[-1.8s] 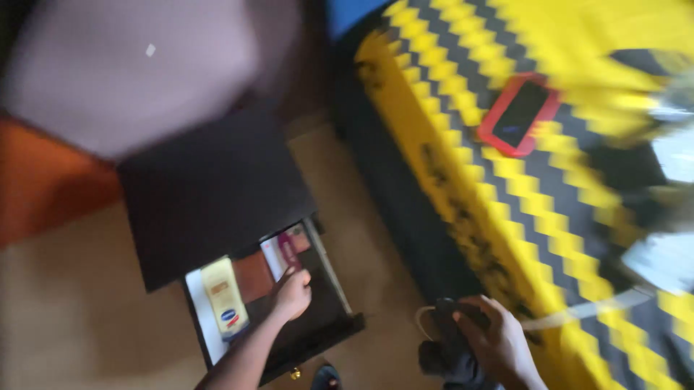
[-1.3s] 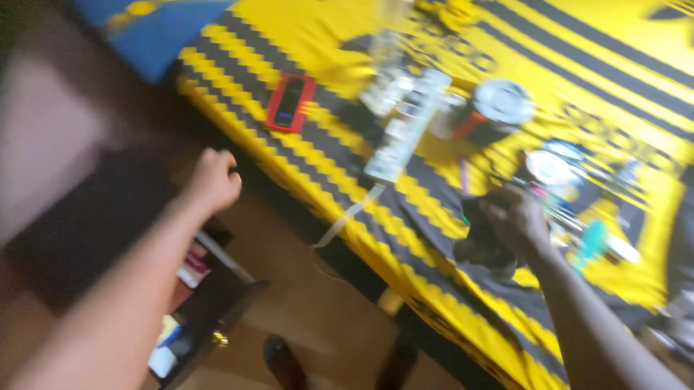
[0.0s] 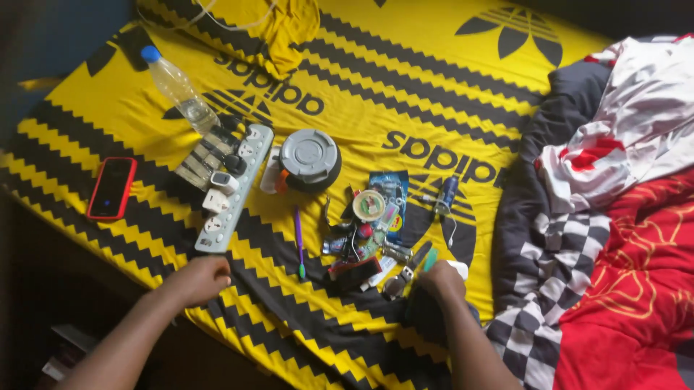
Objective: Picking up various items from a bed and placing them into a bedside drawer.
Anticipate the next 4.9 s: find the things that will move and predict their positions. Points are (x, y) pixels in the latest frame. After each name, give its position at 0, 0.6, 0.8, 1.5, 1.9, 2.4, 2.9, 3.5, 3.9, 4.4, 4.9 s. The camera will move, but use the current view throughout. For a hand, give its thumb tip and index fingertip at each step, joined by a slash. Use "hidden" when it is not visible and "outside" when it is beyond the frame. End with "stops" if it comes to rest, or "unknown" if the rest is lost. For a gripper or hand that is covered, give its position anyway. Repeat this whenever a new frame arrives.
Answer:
dark grey cloth: (425, 314) (339, 352) (304, 353) outside (74, 379) outside outside outside outside (104, 389) (105, 389)
green comb: (429, 261) (317, 286) (194, 307) hidden outside outside hidden outside outside outside outside
left hand: (228, 281)/(225, 275) (315, 311)/(319, 300) (236, 307)/(244, 308) outside outside outside outside outside outside outside outside
right hand: (421, 274)/(437, 274) (342, 280)/(339, 278) (322, 289)/(311, 279) outside (10, 286)/(25, 256) outside outside outside outside/(23, 386) (90, 387)/(102, 375) (85, 382)/(103, 369)

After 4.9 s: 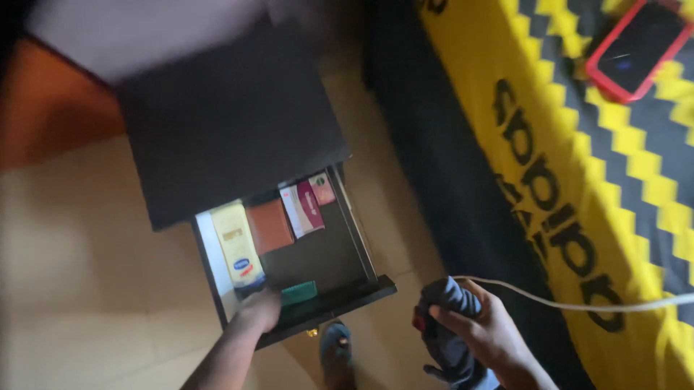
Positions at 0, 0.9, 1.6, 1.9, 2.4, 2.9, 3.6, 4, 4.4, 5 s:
dark grey cloth: (449, 334) outside outside outside outside hidden hidden hidden hidden hidden
left hand: (271, 303)/(276, 296) outside outside outside outside unknown

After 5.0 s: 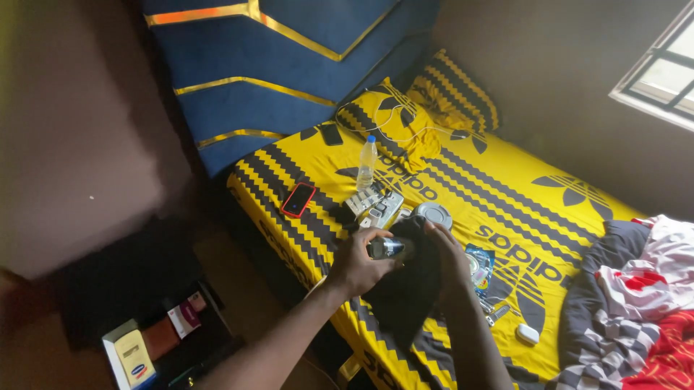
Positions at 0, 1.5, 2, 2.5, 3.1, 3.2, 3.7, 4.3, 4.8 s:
dark grey cloth: (410, 284) (154, 363) (202, 357) (216, 356) (222, 333) (230, 332) (303, 312) (473, 319) (532, 360)
small dark blue bottle: (385, 248) (158, 320) (123, 378) (157, 382) (161, 389) (158, 383) (154, 375) stops
left hand: (399, 262)/(389, 238) (158, 323)/(180, 326) (133, 378)/(117, 375) (154, 385)/(148, 385) outside outside (130, 349)/(126, 349) (306, 231)/(304, 217) (376, 222)/(374, 212)
right hand: (426, 226)/(415, 224) (146, 328)/(152, 314) (186, 333)/(194, 328) (203, 335)/(211, 334) (209, 312)/(216, 311) (216, 311)/(223, 311) (297, 283)/(303, 281) (469, 283)/(475, 286) (523, 317)/(532, 330)

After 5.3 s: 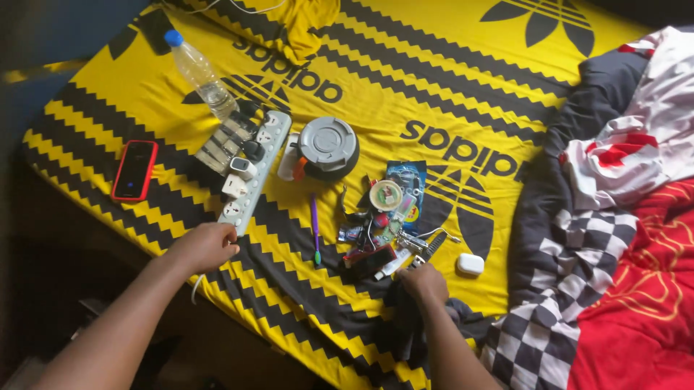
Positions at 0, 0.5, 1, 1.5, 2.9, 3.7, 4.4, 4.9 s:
dark grey cloth: (412, 323) (403, 348) outside outside outside outside outside outside
wristwatch with dark strap: (423, 256) (403, 288) (204, 273) outside hidden outside outside outside
left hand: (236, 248)/(229, 240) (297, 272)/(289, 265) (235, 271)/(251, 275) (25, 318)/(64, 308) (11, 334)/(36, 321) outside outside outside
right hand: (399, 271)/(420, 277) (391, 302)/(392, 301) (194, 345)/(210, 312) outside outside outside outside outside

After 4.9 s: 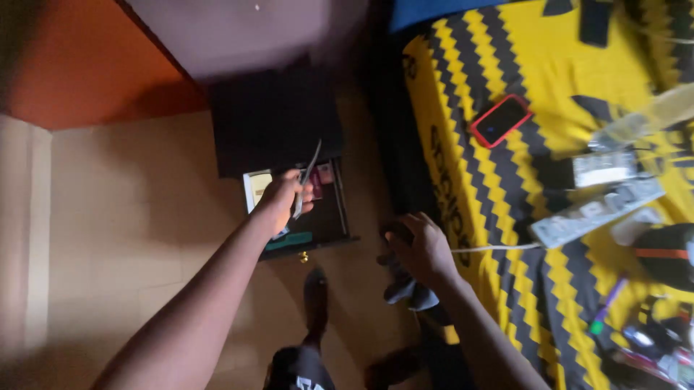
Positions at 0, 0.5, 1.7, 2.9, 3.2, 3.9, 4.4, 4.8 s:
dark grey cloth: (407, 276) (352, 234) (554, 345) outside outside outside outside outside
wristwatch with dark strap: (305, 182) (307, 225) (309, 232) stops
blue plastic packet: outside outside outside outside outside outside outside (670, 339)
left hand: (301, 186)/(304, 173) (299, 231)/(303, 229) (364, 168)/(365, 164) (592, 250)/(589, 233) (526, 240)/(521, 228) (571, 273)/(562, 263) outside outside
right hand: (391, 235)/(397, 223) (350, 214)/(356, 210) (568, 314)/(574, 313) outside outside outside outside outside

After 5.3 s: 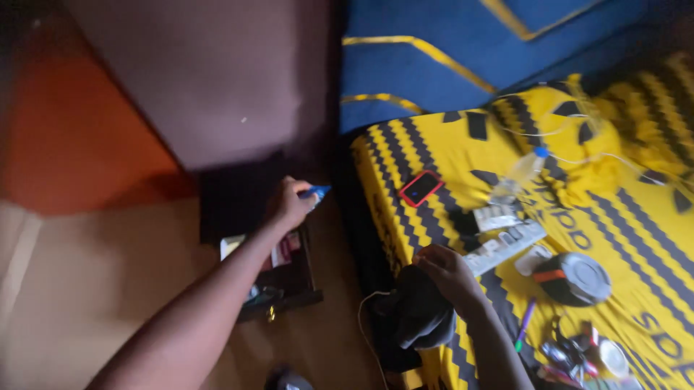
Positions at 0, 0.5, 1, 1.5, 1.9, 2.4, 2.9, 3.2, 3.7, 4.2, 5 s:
dark grey cloth: (419, 309) (341, 280) (319, 278) (312, 275) (341, 283) (475, 304) outside outside (599, 376) (634, 383) (527, 257)
blue plastic packet: (314, 195) (256, 261) (268, 272) (281, 281) (279, 265) (286, 266) (286, 266) (286, 266) (286, 266) (286, 266) hidden
roll of clear tape: (612, 358) (612, 358) (612, 358) (612, 358) (612, 358) (612, 358) (612, 358) (612, 358) (596, 329) (639, 347) (494, 237)
left hand: (315, 195)/(308, 189) (248, 248)/(244, 245) (262, 274)/(262, 276) (264, 283)/(261, 284) (259, 275)/(261, 272) (331, 169)/(330, 164) (461, 194)/(461, 182) (496, 233)/(498, 223) (457, 265)/(454, 260) (496, 281)/(490, 278) (494, 213)/(506, 241)
right hand: (419, 260)/(416, 259) (333, 252)/(332, 254) (320, 258)/(321, 262) (317, 257)/(317, 265) (346, 265)/(347, 268) (490, 277)/(492, 287) outside outside (599, 344)/(615, 324) (629, 350)/(665, 343) (539, 225)/(557, 215)

